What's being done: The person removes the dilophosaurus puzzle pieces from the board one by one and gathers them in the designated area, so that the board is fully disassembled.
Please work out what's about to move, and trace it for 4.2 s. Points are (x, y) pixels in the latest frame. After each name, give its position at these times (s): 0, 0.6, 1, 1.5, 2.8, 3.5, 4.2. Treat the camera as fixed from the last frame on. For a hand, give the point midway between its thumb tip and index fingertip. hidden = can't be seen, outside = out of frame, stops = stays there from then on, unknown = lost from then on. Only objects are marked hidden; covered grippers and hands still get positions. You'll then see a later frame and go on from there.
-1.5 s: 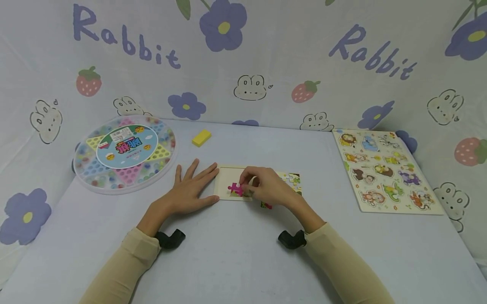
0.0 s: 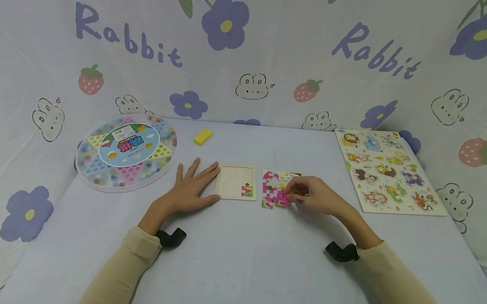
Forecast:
right hand: (287, 193) (288, 196) (288, 196) (288, 197) (253, 185) stops

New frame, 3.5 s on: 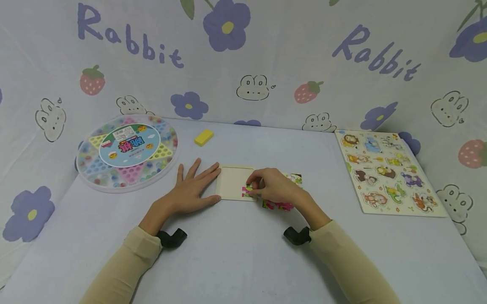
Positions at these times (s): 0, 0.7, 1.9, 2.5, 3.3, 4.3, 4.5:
green and pink corner jigsaw piece: (248, 192) (248, 190) (248, 191) (260, 191) (296, 197) (300, 206) (299, 206)
right hand: (252, 188) (252, 187) (255, 182) (265, 183) (297, 189) (300, 197) (300, 197)

